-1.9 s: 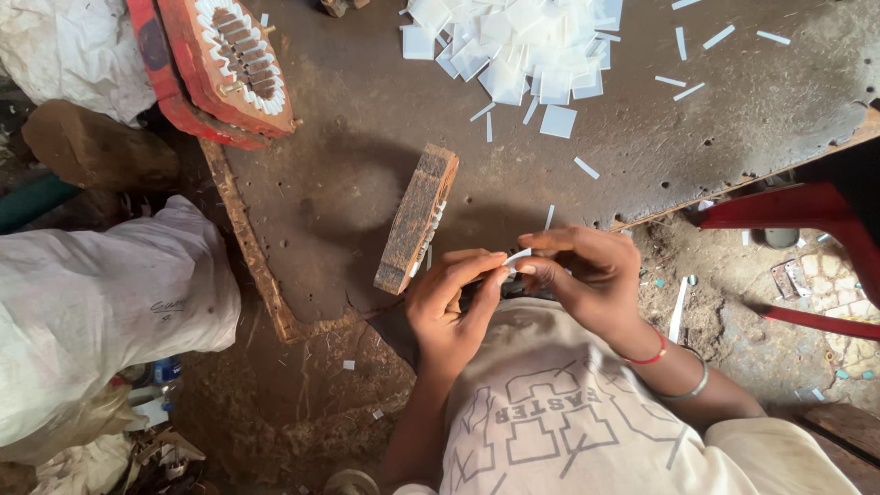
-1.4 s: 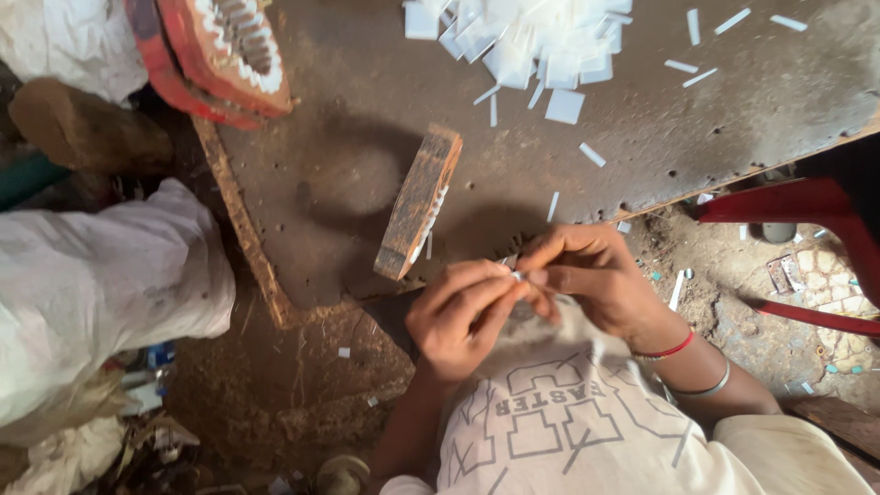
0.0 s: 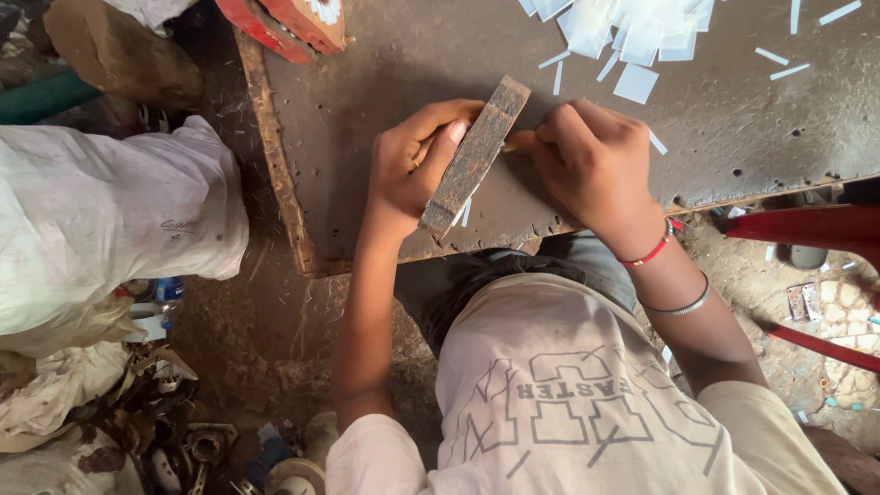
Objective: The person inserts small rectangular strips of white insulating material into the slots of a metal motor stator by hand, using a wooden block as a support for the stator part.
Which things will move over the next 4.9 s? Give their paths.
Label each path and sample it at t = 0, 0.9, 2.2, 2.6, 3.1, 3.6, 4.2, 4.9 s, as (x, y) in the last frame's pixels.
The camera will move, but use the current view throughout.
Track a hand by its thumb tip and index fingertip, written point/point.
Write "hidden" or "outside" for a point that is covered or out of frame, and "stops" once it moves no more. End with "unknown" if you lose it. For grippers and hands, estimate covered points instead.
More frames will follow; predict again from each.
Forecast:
white insulating piece: (635, 84) (591, 162) (522, 275) (484, 206) (479, 210) hidden hidden hidden
left hand: (458, 124)/(477, 109) (473, 150)/(461, 169) (524, 285)/(514, 270) (416, 271)/(407, 238) (449, 241)/(431, 186) (473, 206)/(430, 187) (475, 201)/(425, 192) (421, 271)/(394, 259)
right hand: (512, 137)/(556, 145) (566, 230)/(595, 177) (542, 281)/(532, 273) (498, 208)/(503, 201) (476, 221)/(500, 203) (522, 182)/(522, 174) (598, 84)/(584, 46) (591, 67)/(594, 47)

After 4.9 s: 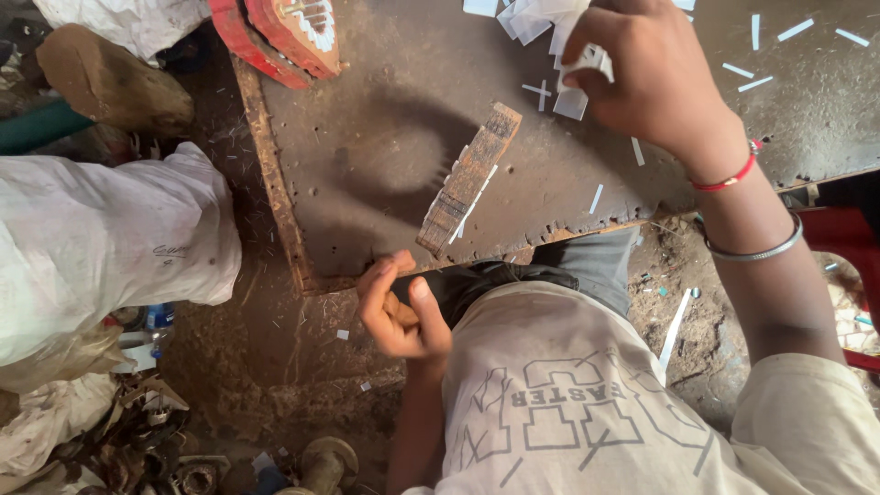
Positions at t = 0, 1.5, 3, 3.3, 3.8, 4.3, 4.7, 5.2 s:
white insulating piece: (591, 62) (503, 233) hidden hidden hidden hidden hidden hidden
white insulating piece: (571, 102) (571, 102) (538, 226) (542, 241) (549, 268) (489, 200) (484, 199) hidden
left hand: (415, 281)/(389, 270) (476, 278)/(466, 276) (423, 299)/(389, 286) (525, 260)/(520, 248) (549, 295)/(537, 274) (446, 290)/(442, 278) (432, 266)/(426, 174) (500, 266)/(431, 173)
right hand: (570, 81)/(572, 62) (510, 247)/(523, 227) (552, 253)/(544, 234) (559, 259)/(540, 251) (572, 258)/(565, 248) (501, 210)/(509, 196) (500, 202)/(494, 196) (495, 188)/(526, 190)

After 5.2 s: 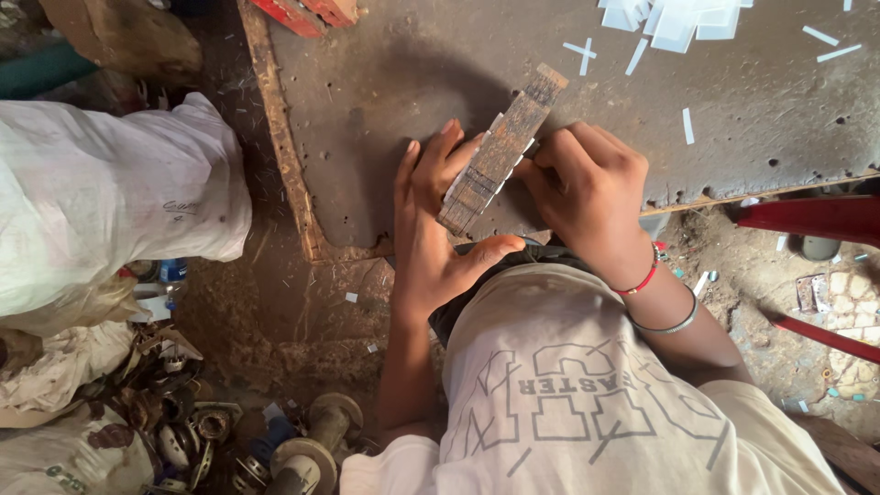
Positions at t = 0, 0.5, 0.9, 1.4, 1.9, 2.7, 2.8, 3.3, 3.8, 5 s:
white insulating piece: (674, 33) (674, 33) (674, 33) (674, 33) (631, 177) (585, 249) (570, 259) (519, 170) (519, 171) hidden
left hand: (521, 248)/(451, 143) (524, 223)/(449, 138) (524, 219)/(459, 136) (507, 190)/(458, 152) (445, 271)/(424, 270) (578, 268)/(571, 251) (571, 276)/(558, 257) (458, 271)/(449, 247) (465, 253)/(436, 116) (439, 245)/(428, 141)
right hand: (519, 163)/(553, 167) (519, 172)/(558, 184) (508, 198)/(526, 192) (681, 110)/(671, 86) (618, 218)/(646, 185) (603, 240)/(597, 233) (587, 251)/(579, 245) (537, 170)/(537, 167) (526, 169)/(554, 159) (629, 38)/(629, 8)

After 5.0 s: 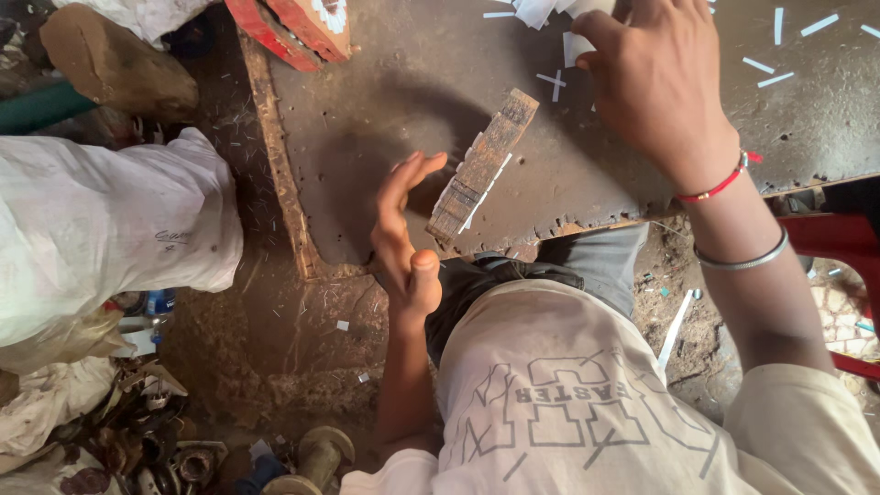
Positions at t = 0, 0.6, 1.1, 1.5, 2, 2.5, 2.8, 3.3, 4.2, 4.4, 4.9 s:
white insulating piece: (577, 48) (524, 260) (534, 282) (520, 185) hidden hidden hidden hidden hidden hidden hidden
white insulating piece: hidden (580, 44) (580, 44) (580, 44) (580, 44) (580, 44) (580, 44) (551, 153) (542, 254) (558, 246) (559, 268)
left hand: (423, 255)/(410, 160) (508, 272)/(499, 256) (538, 294)/(524, 276) (450, 276)/(442, 270) (448, 134)/(463, 130) (461, 141)/(473, 132) (461, 147)/(468, 137) (357, 219)/(347, 203) (527, 260)/(524, 243) (542, 258)/(541, 236) (564, 294)/(549, 271)
right hand: (592, 59)/(589, 33) (530, 264)/(530, 240) (551, 274)/(548, 265) (531, 198)/(530, 184) (525, 178)/(503, 175) (516, 158)/(550, 156) (607, 98)/(582, 70) (542, 218)/(551, 156) (553, 254)/(560, 236) (573, 252)/(569, 237) (577, 272)/(569, 266)

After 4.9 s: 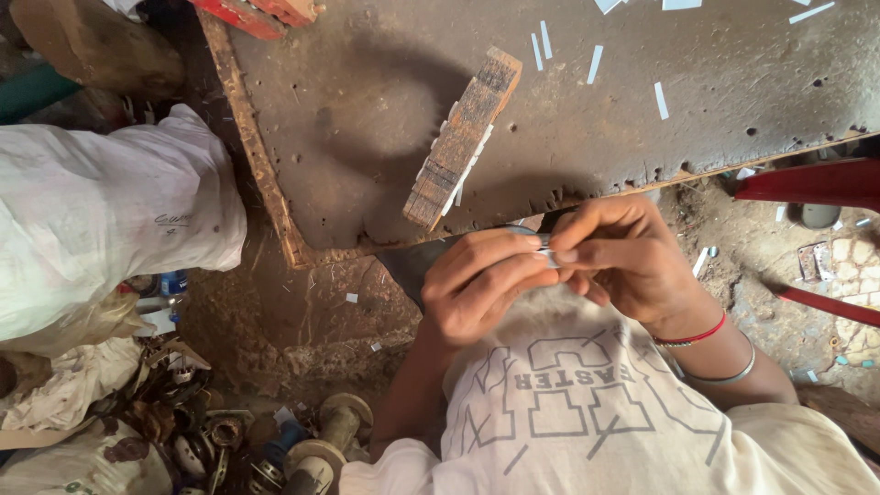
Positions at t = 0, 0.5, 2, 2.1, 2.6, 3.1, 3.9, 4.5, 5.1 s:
laminated metal motor stator: (462, 138) (462, 138) (481, 118) (478, 121) (482, 117) (489, 124) (483, 121) (483, 121) (479, 128)
white insulating piece: (547, 253) (533, 246) (485, 155) (483, 155) hidden hidden hidden hidden hidden
white insulating piece: hidden hidden hidden hidden hidden hidden (556, 242) (529, 238) (480, 176)
left hand: (557, 277)/(539, 255) (522, 289)/(501, 268) (409, 184)/(441, 107) (407, 186)/(440, 110) (416, 176)/(449, 125) (485, 157)/(482, 159) (540, 251)/(535, 232) (540, 255)/(523, 244) (436, 238)/(422, 162)
right hand: (572, 253)/(563, 247) (539, 258)/(549, 230) (494, 149)/(515, 141) (492, 149)/(505, 139) (500, 159)/(500, 150) (605, 98)/(596, 48) (575, 233)/(578, 227) (558, 271)/(544, 245) (497, 178)/(500, 173)

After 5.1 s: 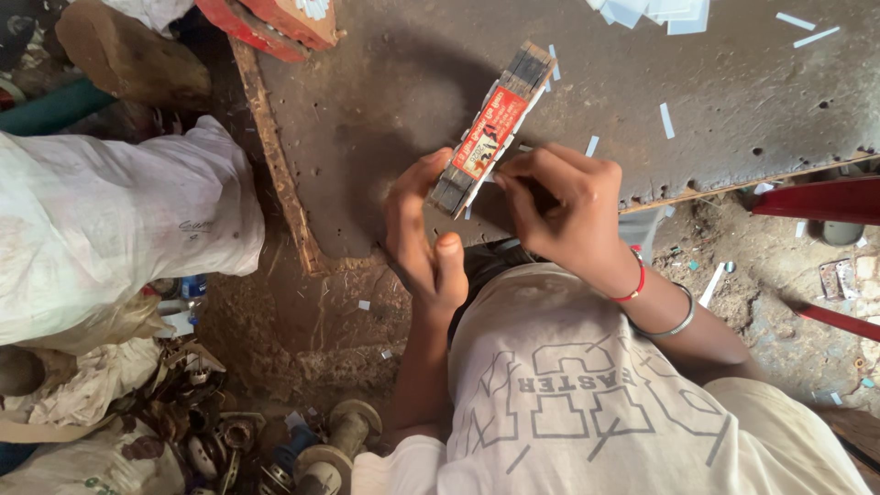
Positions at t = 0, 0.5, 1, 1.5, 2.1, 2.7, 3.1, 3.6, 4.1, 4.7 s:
white insulating piece: hidden hidden hidden (676, 72) (611, 160) (552, 240) (564, 243) (524, 214) (505, 169) hidden
left hand: (448, 235)/(436, 163) (480, 227)/(452, 154) (498, 168)/(450, 143) (479, 193)/(421, 167) (550, 240)/(552, 220) (538, 243)/(542, 222) (553, 247)/(552, 230) (509, 261)/(504, 238) (458, 228)/(442, 152) (509, 210)/(459, 132)
right hand: (508, 180)/(510, 175) (493, 183)/(527, 170) (644, 108)/(632, 102) (666, 115)/(675, 79) (590, 241)/(571, 226) (571, 233)/(566, 222) (583, 238)/(573, 226) (539, 223)/(548, 209) (521, 172)/(522, 164) (518, 161)/(547, 161)

